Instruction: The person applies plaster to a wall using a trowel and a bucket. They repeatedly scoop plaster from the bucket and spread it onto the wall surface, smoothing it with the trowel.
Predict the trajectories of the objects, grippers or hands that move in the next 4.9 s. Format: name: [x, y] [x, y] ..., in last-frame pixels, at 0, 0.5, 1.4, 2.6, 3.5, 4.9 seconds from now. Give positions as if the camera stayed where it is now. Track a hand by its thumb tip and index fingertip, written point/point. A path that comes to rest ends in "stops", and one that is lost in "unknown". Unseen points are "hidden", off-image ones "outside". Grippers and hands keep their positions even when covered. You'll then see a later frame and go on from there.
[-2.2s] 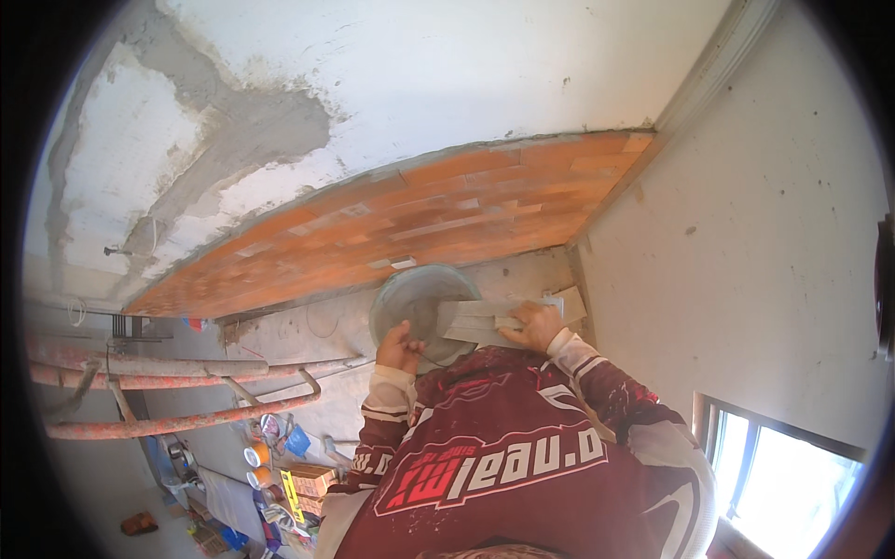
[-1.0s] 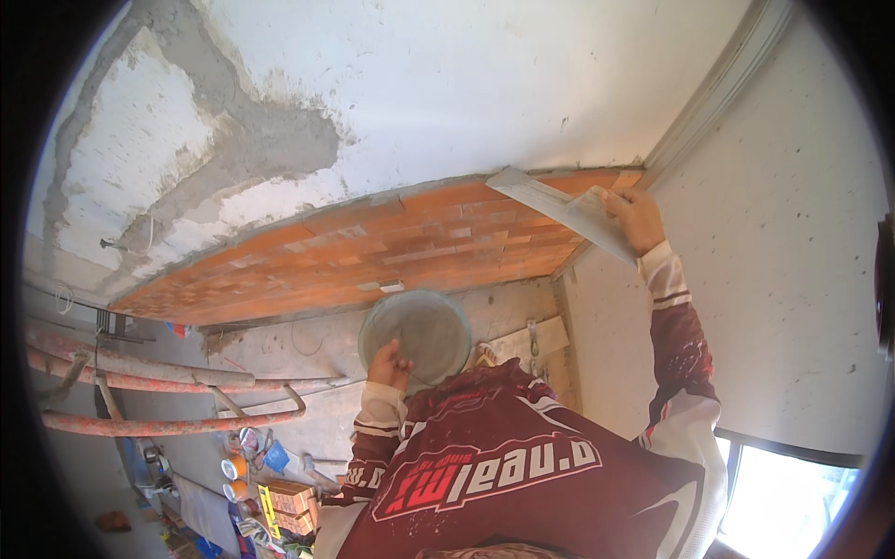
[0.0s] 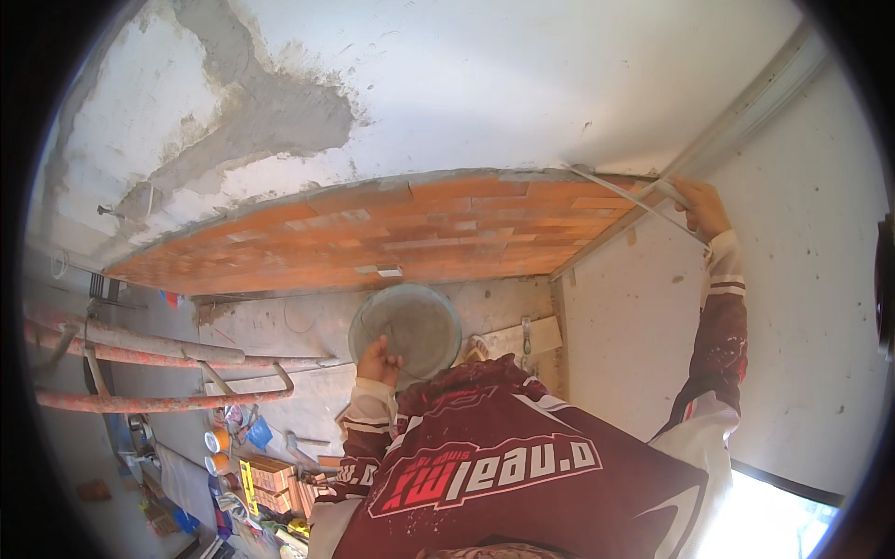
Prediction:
rectangular metal plastering trowel: [643, 205] [656, 207] [624, 204] [522, 266] [577, 233] [628, 230]
round grey-green plaster bucket: [406, 335] [396, 342] [358, 392] [344, 409] [369, 392] [378, 395]
left hand: [382, 337]/[382, 339] [373, 350]/[372, 352] [331, 404]/[336, 401] [314, 419]/[321, 420] [332, 403]/[341, 400] [343, 404]/[347, 403]
right hand: [680, 176]/[670, 188] [695, 181]/[687, 193] [664, 172]/[661, 188] [559, 267]/[566, 258] [615, 238]/[620, 234] [661, 226]/[668, 220]

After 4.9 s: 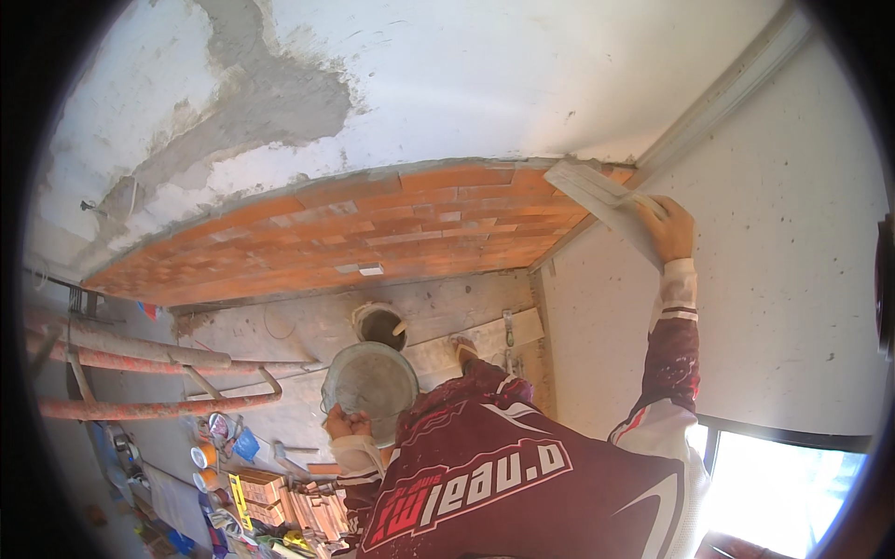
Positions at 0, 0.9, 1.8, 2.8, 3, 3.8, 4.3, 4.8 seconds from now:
rectangular metal plastering trowel: [611, 210] [588, 191] [602, 217] [503, 209] [497, 217] [387, 354] [397, 380] [411, 369]
round grey-green plaster bucket: [371, 391] [364, 398] [348, 398] [332, 414] [333, 414] [352, 394] [362, 381] [368, 375]
left hand: [336, 403]/[339, 402] [327, 415]/[335, 410] [313, 410]/[319, 411] [296, 426]/[302, 432] [298, 424]/[302, 430] [328, 407]/[330, 408] [357, 395]/[357, 397] [358, 384]/[358, 384]
right hand: [642, 205]/[648, 200] [625, 173]/[627, 185] [578, 220]/[599, 201] [443, 218]/[476, 190] [448, 227]/[479, 198] [414, 345]/[412, 324] [388, 372]/[391, 363] [430, 368]/[428, 352]

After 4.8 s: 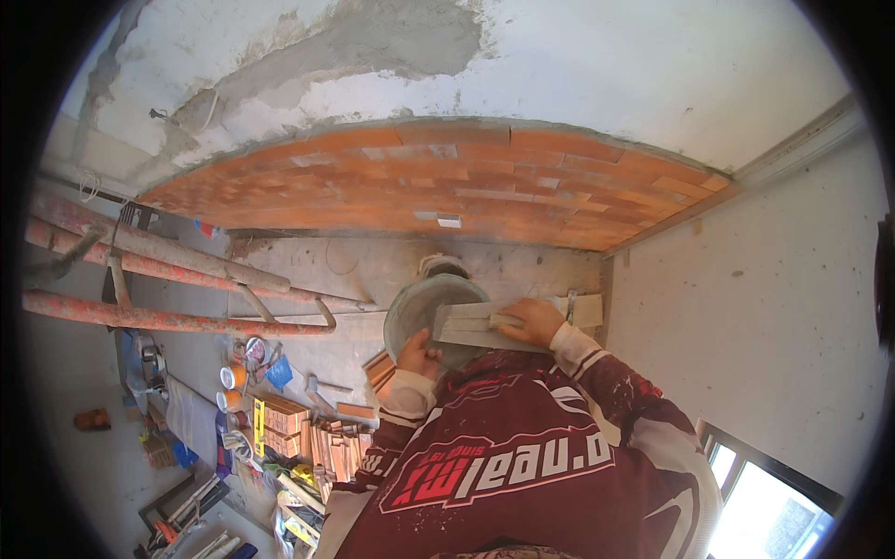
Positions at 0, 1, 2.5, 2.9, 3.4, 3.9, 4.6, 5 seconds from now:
rectangular metal plastering trowel: [484, 326] [673, 181] [643, 188] [661, 183] [704, 206] [520, 313] [501, 315] [602, 231]
round grey-green plaster bucket: [435, 324] [449, 336] [458, 329] [456, 327] [451, 332] [452, 324] [450, 328] [454, 322]
right hand: [504, 329]/[504, 313] [715, 170]/[705, 177] [691, 176]/[677, 177] [702, 176]/[691, 175] [744, 202]/[734, 200] [529, 301]/[529, 283] [528, 317]/[526, 297] [646, 245]/[649, 229]

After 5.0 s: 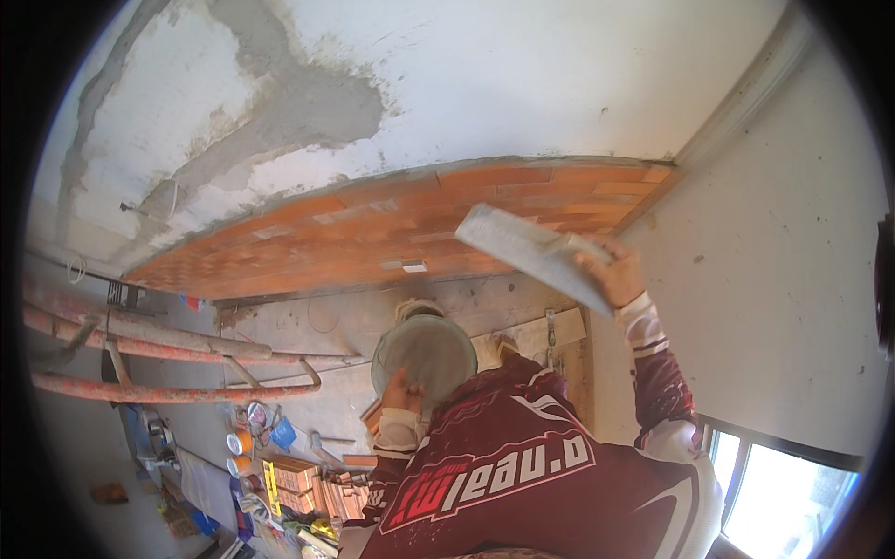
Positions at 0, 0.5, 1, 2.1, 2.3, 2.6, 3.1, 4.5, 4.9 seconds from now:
rectangular metal plastering trowel: [534, 256] [606, 196] [609, 196] [659, 226] [653, 227] [604, 221] [551, 219] [426, 226] [477, 218]
round grey-green plaster bucket: [424, 365] [425, 362] [425, 367] [427, 368] [425, 368] [421, 371] [411, 378] [416, 375] [422, 375]
left hand: [402, 368]/[404, 366] [400, 368]/[401, 369] [398, 373]/[397, 375] [397, 374]/[397, 378] [396, 373]/[395, 377] [392, 377]/[391, 381] [381, 384]/[381, 386] [391, 385]/[392, 387] [394, 384]/[396, 385]
right hand: [581, 259]/[583, 242] [645, 179]/[636, 181] [651, 179]/[640, 183] [666, 242]/[680, 224] [643, 244]/[660, 221] [574, 234]/[596, 209] [513, 243]/[532, 213] [458, 221]/[462, 204] [511, 213]/[514, 194]

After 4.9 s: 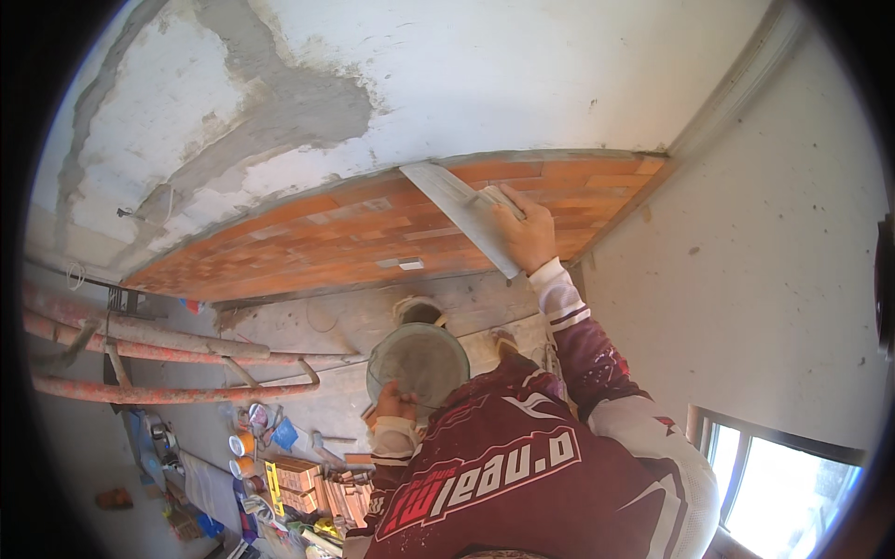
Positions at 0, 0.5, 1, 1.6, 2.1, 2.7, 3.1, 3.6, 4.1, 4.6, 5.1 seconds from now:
rectangular metal plastering trowel: [467, 214] [547, 209] [599, 206] [650, 206] [667, 198] [679, 207] [669, 211] [659, 207] [688, 205] [673, 197] [668, 205]
round grey-green plaster bucket: [418, 372] [425, 364] [427, 362] [432, 360] [433, 358] [428, 360] [425, 360] [420, 359] [417, 358] stops
left hand: [391, 381]/[393, 382] [397, 373]/[398, 375] [400, 370]/[399, 373] [401, 365]/[401, 369] [403, 364]/[402, 368] [399, 365]/[398, 370] [396, 365]/[394, 368] [391, 365]/[389, 367] [387, 365]/[385, 365] stops
right hand: [501, 208]/[505, 188] [586, 212]/[590, 195] unknown

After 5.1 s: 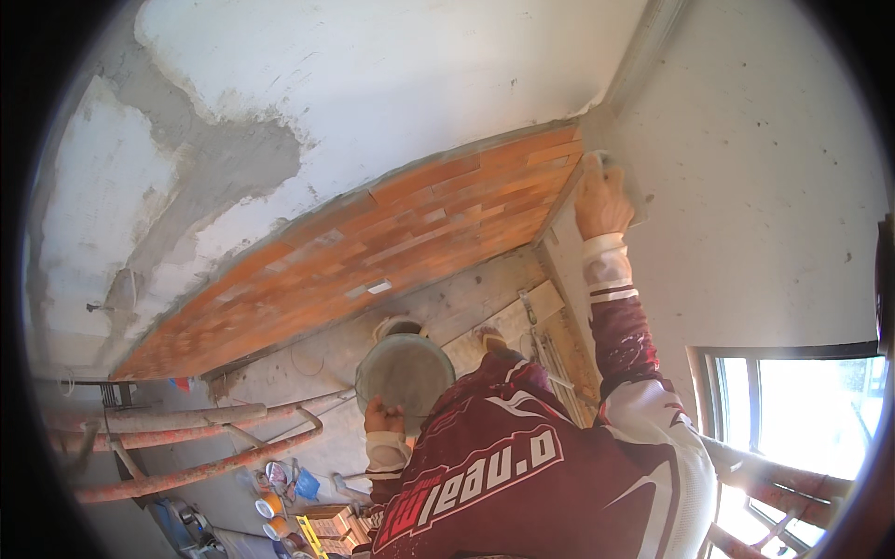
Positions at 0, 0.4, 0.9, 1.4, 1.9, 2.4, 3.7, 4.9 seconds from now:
rectangular metal plastering trowel: [611, 162] [592, 163] [522, 189] [431, 223] [375, 249] [280, 305] [260, 274] [243, 275]
round grey-green plaster bucket: [406, 382] [406, 384] [408, 390] [405, 398] [402, 406] [402, 415] [402, 429] [403, 429]
left hand: [376, 395]/[376, 397] [379, 398]/[378, 400] [379, 403]/[379, 404] [379, 413]/[379, 416] [376, 424]/[379, 427] [385, 437]/[389, 441] [389, 454]/[392, 456] [390, 449]/[393, 452]
right hand: [587, 182]/[589, 160] [565, 185]/[567, 161] [493, 221]/[496, 191] [399, 271]/[400, 234] [366, 306]/[361, 269] [295, 296]/[293, 276] [278, 259]/[280, 257] [254, 253]/[258, 249]

